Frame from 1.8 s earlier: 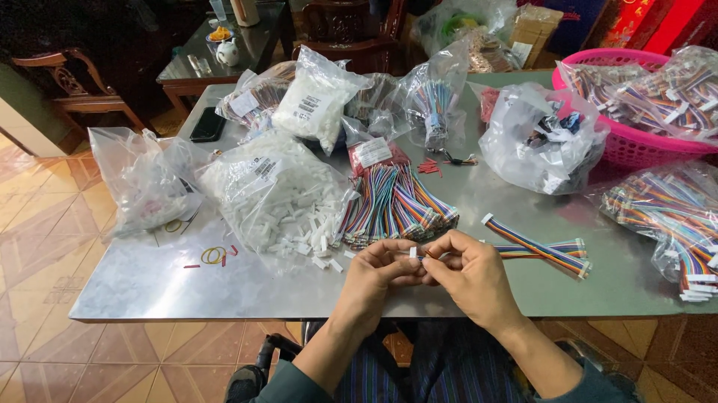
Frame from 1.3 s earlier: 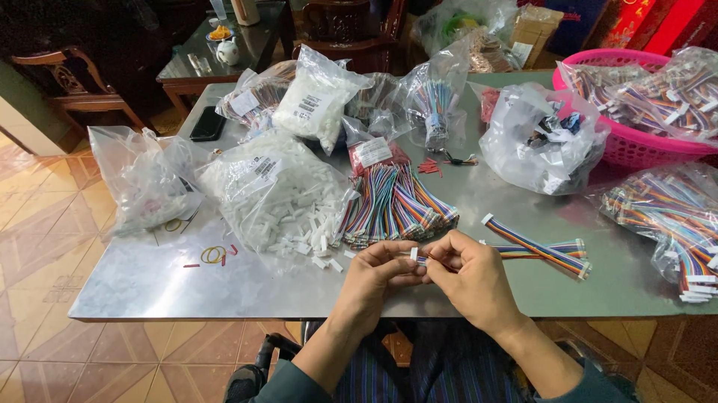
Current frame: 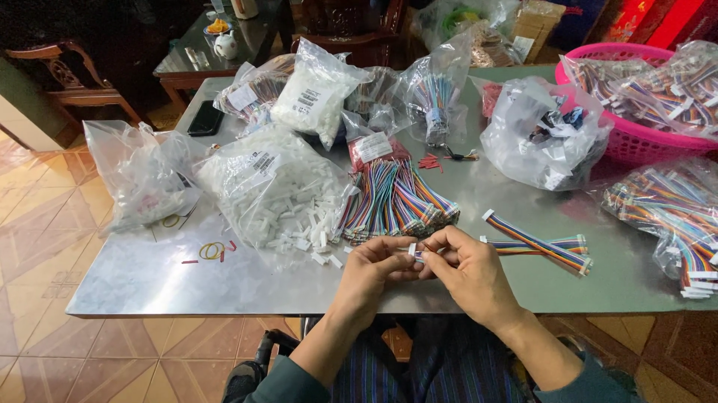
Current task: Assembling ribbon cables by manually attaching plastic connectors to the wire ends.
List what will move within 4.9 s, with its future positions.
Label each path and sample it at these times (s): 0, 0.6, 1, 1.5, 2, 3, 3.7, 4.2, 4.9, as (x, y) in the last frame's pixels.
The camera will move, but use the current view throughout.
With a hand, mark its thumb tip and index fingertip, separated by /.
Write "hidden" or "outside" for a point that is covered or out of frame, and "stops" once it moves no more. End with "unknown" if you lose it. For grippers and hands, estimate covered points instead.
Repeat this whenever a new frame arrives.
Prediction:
rainbow ribbon cable: (432, 256) (433, 256) (429, 255) (433, 255) (433, 255) (432, 254) (439, 272) (441, 277) (420, 246)
white plastic connector: (413, 250) (414, 248) (413, 247) (416, 250) (415, 248) (412, 250) (411, 249) (412, 250) (410, 189)
left hand: (415, 257)/(414, 240) (414, 256)/(415, 240) (411, 254)/(413, 240) (414, 256)/(415, 244) (413, 254)/(414, 242) (407, 249)/(410, 241) (405, 243)/(403, 262) (409, 245)/(404, 263) (437, 288)/(435, 300)
right hand: (425, 254)/(422, 254) (424, 253)/(422, 254) (424, 254)/(421, 254) (422, 256)/(425, 264) (421, 263)/(422, 266) (425, 254)/(421, 264) (415, 255)/(417, 263) (416, 262)/(427, 276) (426, 257)/(422, 266)

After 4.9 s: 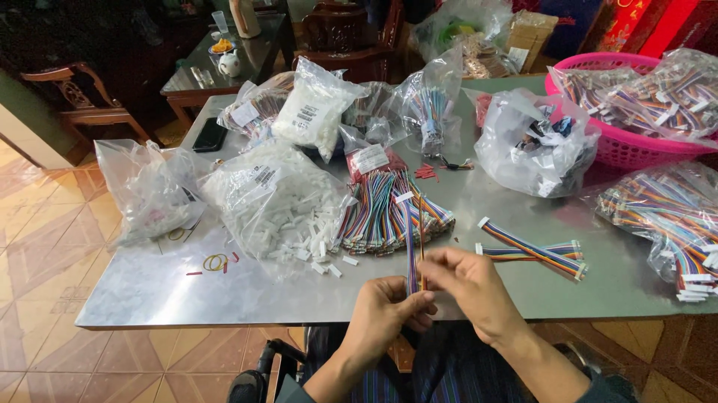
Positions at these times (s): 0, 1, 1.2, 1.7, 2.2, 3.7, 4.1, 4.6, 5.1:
rainbow ribbon cable: (415, 252) (445, 309) (443, 322) (456, 295) (458, 311) (452, 311) (453, 314) (492, 225) (535, 233)
white plastic connector: (404, 197) (411, 255) (411, 256) (410, 259) (410, 261) (415, 260) (416, 263) (479, 213) (479, 211)
left hand: (433, 293)/(431, 305) (431, 272)/(414, 249) (422, 266)/(414, 271) (409, 265)/(410, 261) (404, 258)/(409, 252) (416, 265)/(414, 256) (416, 267)/(413, 258) (421, 264)/(423, 257) (420, 262)/(424, 260)
right hand: (421, 263)/(417, 272) (426, 265)/(432, 276) (415, 280)/(427, 294) (431, 257)/(432, 264) (425, 262)/(421, 268) (423, 263)/(427, 277) (420, 263)/(426, 278) (482, 214)/(488, 215) (460, 188)/(462, 177)

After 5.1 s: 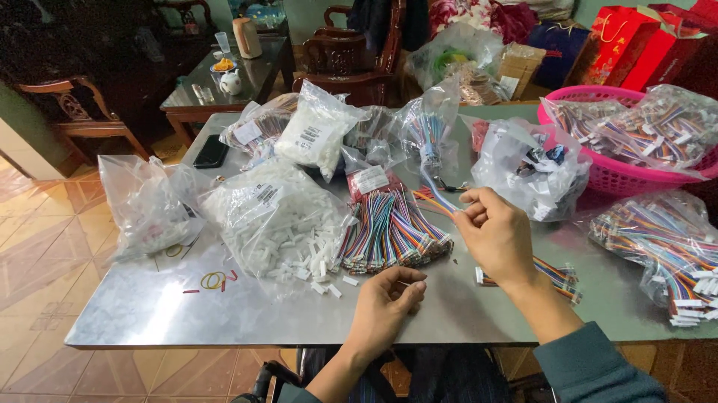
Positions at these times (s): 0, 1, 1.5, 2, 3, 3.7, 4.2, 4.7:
rainbow ribbon cable: (441, 199) (400, 222) (412, 270) (420, 280) (444, 296) (433, 346) (433, 355) (439, 359)
left hand: (422, 286)/(426, 284) (395, 256)/(396, 264) (415, 306)/(411, 313) (416, 309)/(410, 318) (430, 337)/(424, 346) (424, 296)/(420, 303) stops
right hand: (460, 214)/(463, 203) (408, 276)/(407, 257) (413, 298)/(415, 306) (418, 300)/(418, 306) (434, 286)/(438, 292) (415, 307)/(422, 321) (410, 313)/(420, 327) (411, 314)/(421, 326)

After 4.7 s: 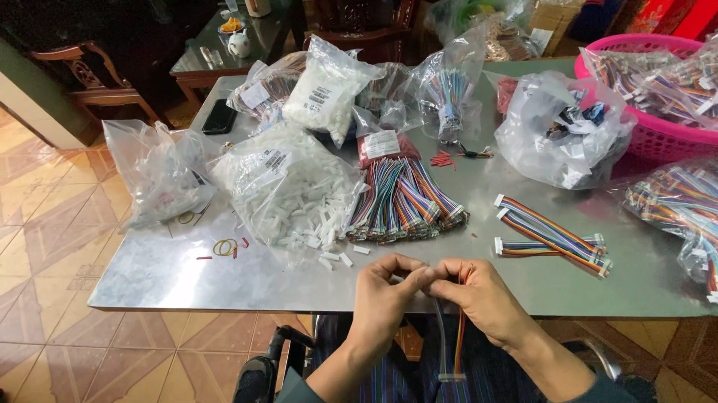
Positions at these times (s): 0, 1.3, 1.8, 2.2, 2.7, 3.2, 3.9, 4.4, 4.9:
rainbow ribbon cable: (451, 328) (466, 295) (466, 277) (460, 265) (454, 261) (455, 261) (464, 269) (457, 264) (456, 264)
white plastic connector: (361, 250) hidden hidden (418, 249) (421, 247) (424, 249) (428, 258) stops
left hand: (433, 269)/(428, 274) (368, 248)/(364, 248) (418, 262)/(424, 258) (429, 260)/(418, 249) (417, 243)/(422, 238) (418, 245)/(425, 240) (427, 264)/(428, 243) stops
right hand: (423, 283)/(433, 295) (434, 266)/(440, 279) (437, 257)/(440, 274) (436, 259)/(441, 270) (437, 260)/(440, 272) (435, 261)/(445, 276) (439, 268)/(443, 278) (439, 262)/(443, 279) (438, 270)/(440, 279)

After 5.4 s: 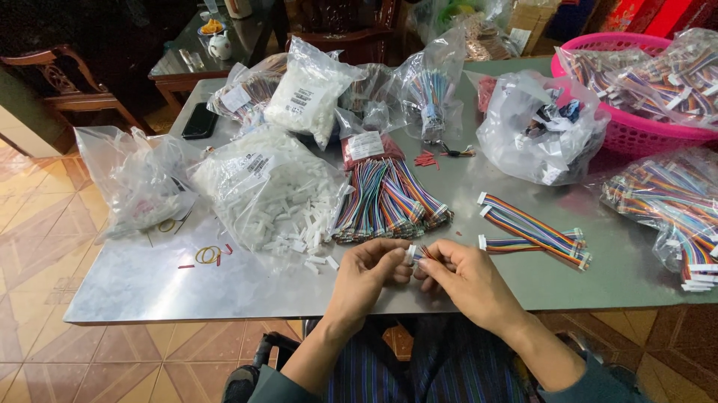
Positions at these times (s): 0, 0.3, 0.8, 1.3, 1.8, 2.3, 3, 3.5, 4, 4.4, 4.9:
rainbow ribbon cable: (433, 260) (429, 261) (454, 300) (426, 238) (447, 264) (447, 307) (454, 316) (466, 305) (465, 313) (468, 314) (475, 321)
white plastic connector: (411, 254) (412, 253) (423, 240) (411, 185) (444, 207) (408, 250) (411, 256) (412, 259) (415, 255) (418, 257) (422, 259)
left hand: (406, 251)/(410, 247) (410, 253)/(411, 268) (409, 248)/(419, 258) (438, 282)/(423, 297) (457, 312)/(445, 319) (430, 263)/(408, 238) (418, 253)/(415, 266) (412, 265)/(414, 265) (411, 258)/(416, 246) (414, 261)/(420, 249) (421, 267)/(424, 252)
right hand: (422, 263)/(417, 273) (418, 265)/(419, 276) (425, 250)/(421, 256) (425, 270)/(433, 283) (454, 238)/(452, 240) (432, 257)/(430, 264) (420, 266)/(421, 278) (431, 255)/(432, 264) (429, 261)/(428, 271) (430, 262)/(430, 273) (433, 259)/(440, 277)

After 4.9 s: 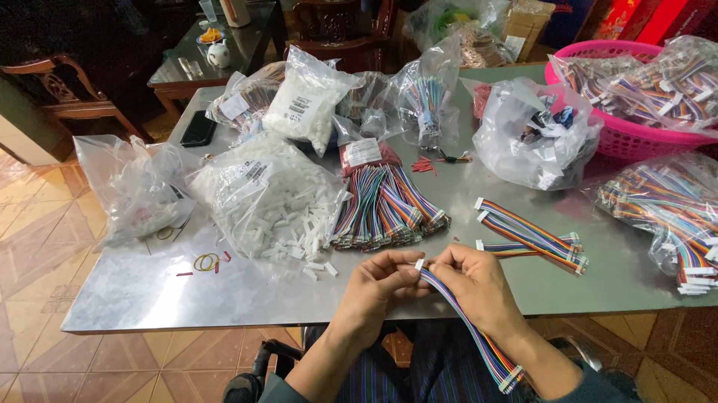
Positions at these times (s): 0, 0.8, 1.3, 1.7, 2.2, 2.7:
rainbow ribbon cable: (472, 326) (466, 323) (442, 287) (443, 284) (438, 282) (459, 298)
right hand: (430, 264)/(437, 283) (429, 269)/(431, 284) (424, 266)/(422, 275) stops

